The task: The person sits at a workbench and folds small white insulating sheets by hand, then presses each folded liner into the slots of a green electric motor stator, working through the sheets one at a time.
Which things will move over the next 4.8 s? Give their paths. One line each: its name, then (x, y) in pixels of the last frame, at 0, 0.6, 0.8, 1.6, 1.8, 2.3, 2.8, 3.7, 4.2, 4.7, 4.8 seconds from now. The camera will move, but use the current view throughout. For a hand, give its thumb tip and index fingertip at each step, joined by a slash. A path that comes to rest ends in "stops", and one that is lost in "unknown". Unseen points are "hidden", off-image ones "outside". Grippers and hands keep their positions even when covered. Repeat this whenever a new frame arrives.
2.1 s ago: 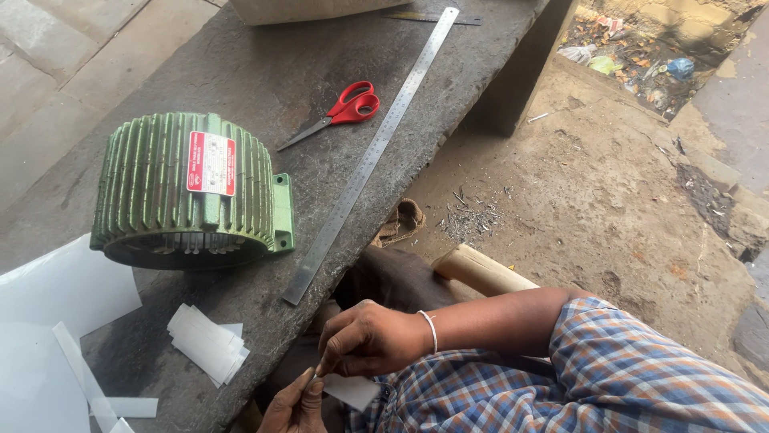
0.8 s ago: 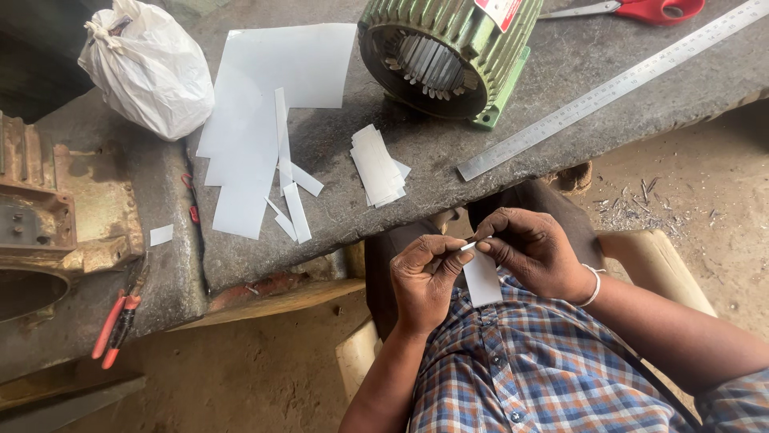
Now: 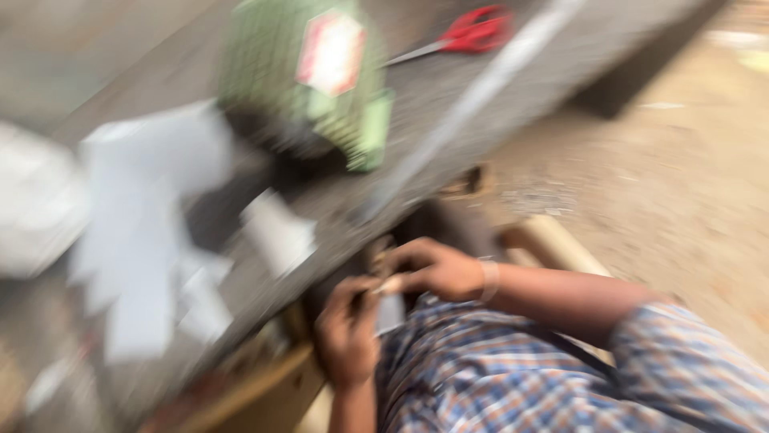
small white insulating sheet: (388, 310) (373, 316) (378, 317) (379, 304) (383, 300) (336, 239) (341, 232) (346, 233) (346, 229) (361, 210) (345, 222)
long steel ruler: (469, 102) (469, 102) (469, 102) (469, 102) (469, 102) (502, 74) (480, 84) (468, 82) (470, 79) (487, 72) (486, 74)
left hand: (372, 294)/(375, 290) (350, 297)/(349, 291) (359, 307)/(359, 302) (368, 306)/(363, 304) (372, 298)/(369, 298) (363, 232)/(362, 224) (382, 246)/(371, 216) (377, 248)/(370, 221) (374, 243)/(361, 225) (378, 241)/(375, 224) (355, 253)/(353, 236)
right hand: (389, 290)/(385, 289) (379, 295)/(373, 303) (384, 297)/(377, 304) (392, 302)/(389, 298) (392, 295)/(390, 289) (392, 200)/(387, 185) (375, 212)/(354, 200) (369, 207)/(347, 199) (397, 229)/(372, 219) (387, 179)/(373, 174) (387, 180)/(375, 175)

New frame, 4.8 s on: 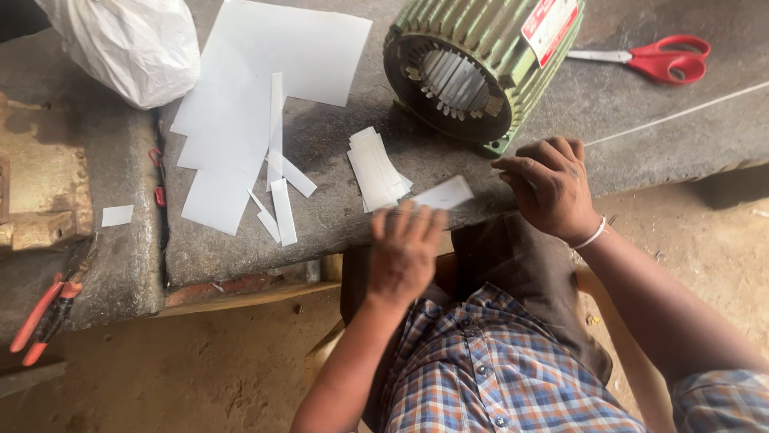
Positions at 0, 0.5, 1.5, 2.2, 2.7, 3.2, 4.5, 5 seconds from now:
small white insulating sheet: (440, 196) (436, 201) (439, 205) (441, 233) (443, 258) (464, 255) hidden hidden
long steel ruler: (679, 114) (671, 111) (651, 114) (642, 134) stops
left hand: (436, 228)/(443, 213) (488, 241)/(472, 204) (464, 233)/(470, 204) (456, 244)/(457, 232) (474, 289)/(465, 289) (463, 260)/(469, 238) (385, 89)/(398, 71) (387, 103)/(398, 70)
right hand: (505, 175)/(498, 165) (497, 187)/(485, 174) (480, 194)/(461, 174) (483, 232)/(471, 206) (482, 271)/(470, 265) (480, 252)/(473, 244) (466, 201)/(473, 177) (466, 203)/(472, 180)

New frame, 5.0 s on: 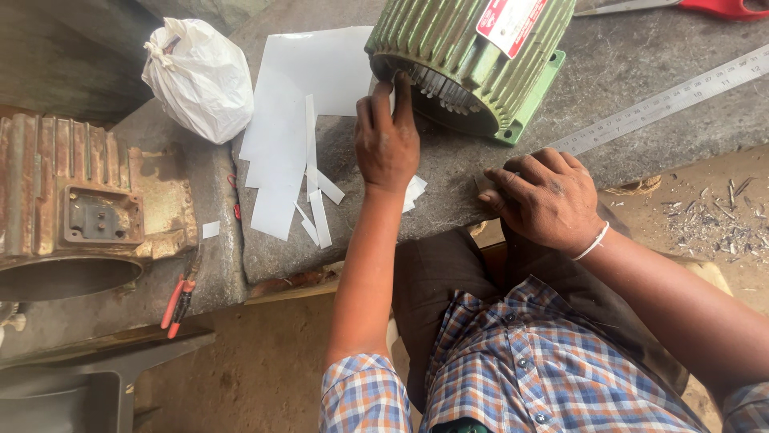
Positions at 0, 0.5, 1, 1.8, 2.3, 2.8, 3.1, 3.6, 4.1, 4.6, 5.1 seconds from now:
small white insulating sheet: hidden (394, 95) (397, 89) (401, 77) hidden hidden hidden hidden hidden hidden hidden
small white insulating sheet: (413, 190) (413, 190) (413, 190) (413, 190) (413, 190) (413, 190) (413, 190) (413, 190) (369, 175) (460, 316) (488, 306)
left hand: (400, 105)/(402, 74) (402, 110)/(404, 80) (404, 103)/(402, 83) (402, 96)/(401, 84) (402, 90)/(401, 84) (391, 79)/(367, 64) (394, 75)/(372, 62) (399, 231)/(370, 186) (415, 250)/(377, 190) (454, 285)/(447, 272) (479, 280)/(472, 265)
right hand: (483, 198)/(489, 173) (484, 198)/(488, 173) (484, 198)/(489, 174) (482, 198)/(490, 177) (483, 200)/(492, 181) (483, 199)/(490, 180) (481, 198)/(490, 179) (487, 196)/(494, 173) (488, 190)/(495, 165) (478, 292)/(464, 266) (498, 282)/(494, 273)

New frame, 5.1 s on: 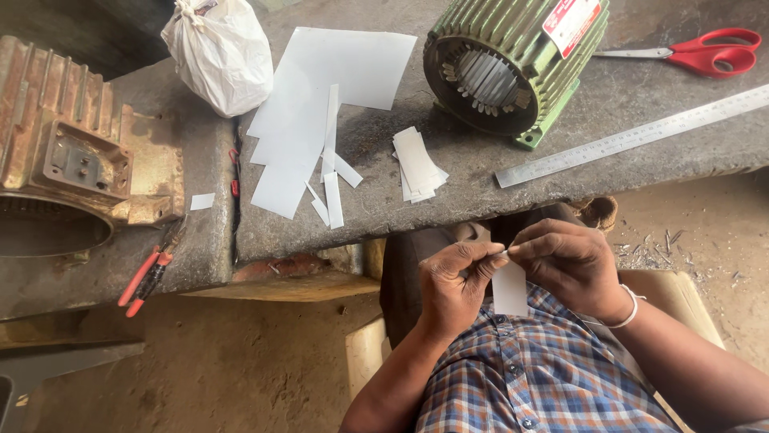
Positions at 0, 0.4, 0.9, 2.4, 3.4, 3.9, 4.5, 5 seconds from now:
small white insulating sheet: (509, 285) (514, 284) (516, 286) (510, 282) (588, 293) (562, 280) (609, 298) (589, 295)
left hand: (505, 258)/(498, 245) (495, 264)/(491, 253) (497, 264)/(493, 257) (489, 265)/(494, 266) (462, 274)/(463, 272) (432, 268)/(430, 259) (480, 279)/(478, 257) (487, 274)/(483, 264)
right hand: (517, 265)/(516, 255) (513, 266)/(505, 249) (510, 266)/(505, 257) (509, 262)/(498, 266) (502, 286)/(494, 287) (496, 301)/(486, 276) (504, 275)/(504, 259) (509, 277)/(508, 271)

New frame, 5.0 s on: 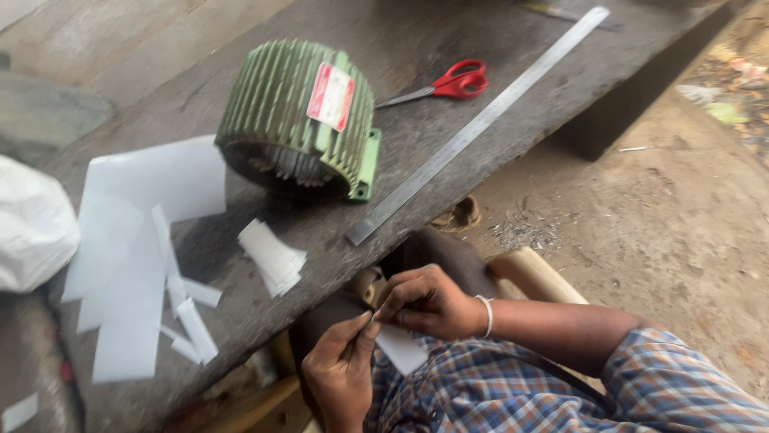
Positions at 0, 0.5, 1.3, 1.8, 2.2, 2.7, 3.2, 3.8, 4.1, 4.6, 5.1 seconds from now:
small white insulating sheet: (399, 345) (393, 338) (391, 334) (385, 336) (381, 335) (382, 337) (381, 337) (389, 327) (384, 335) (356, 330) (342, 297)
green electric motor stator: (298, 120) (298, 120) (298, 120) (298, 120) (298, 120) (298, 120) (298, 120) (298, 120) (298, 120) (301, 142) (302, 134)
left hand: (373, 325)/(366, 316) (376, 322)/(369, 316) (377, 320)/(370, 316) (372, 323)/(372, 322) (368, 320)/(371, 317) (370, 321)/(373, 320) (370, 323)/(374, 323) (386, 334)/(387, 336) (379, 330)/(379, 331) (344, 315)/(345, 320) (342, 299)/(334, 301)
right hand: (387, 322)/(383, 318) (386, 317)/(380, 310) (385, 315)/(383, 309) (384, 311)/(379, 317) (383, 307)/(377, 318) (386, 309)/(381, 315) (388, 319)/(386, 326) (393, 319)/(385, 321) (392, 322)/(387, 325) (330, 148)/(337, 94) unknown

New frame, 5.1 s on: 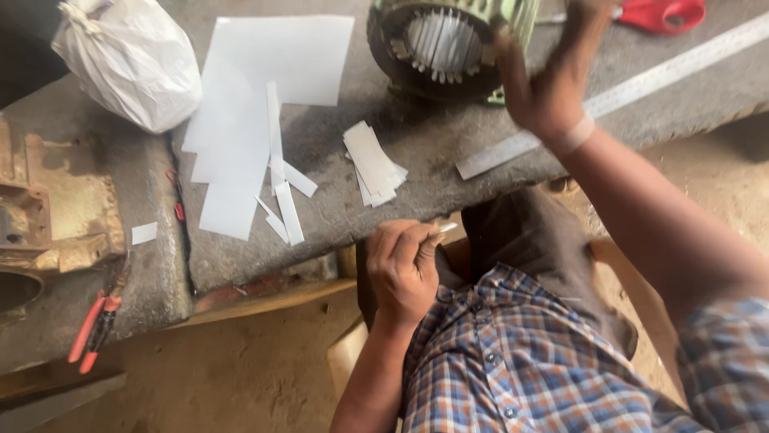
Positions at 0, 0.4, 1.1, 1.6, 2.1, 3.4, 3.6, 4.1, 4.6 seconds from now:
small white insulating sheet: (442, 229) (421, 183) (434, 178) stops
long steel ruler: (631, 88) (653, 78) (645, 77) (636, 71) (641, 66) (652, 63) (643, 72) (635, 63) (644, 60)
left hand: (442, 230)/(432, 230) (462, 191)/(457, 182) (470, 208)/(475, 175) (473, 207)/(474, 174) (464, 206)/(457, 175) (486, 210)/(473, 173) (472, 207)/(473, 172) (468, 206)/(473, 172) (467, 206)/(448, 178)

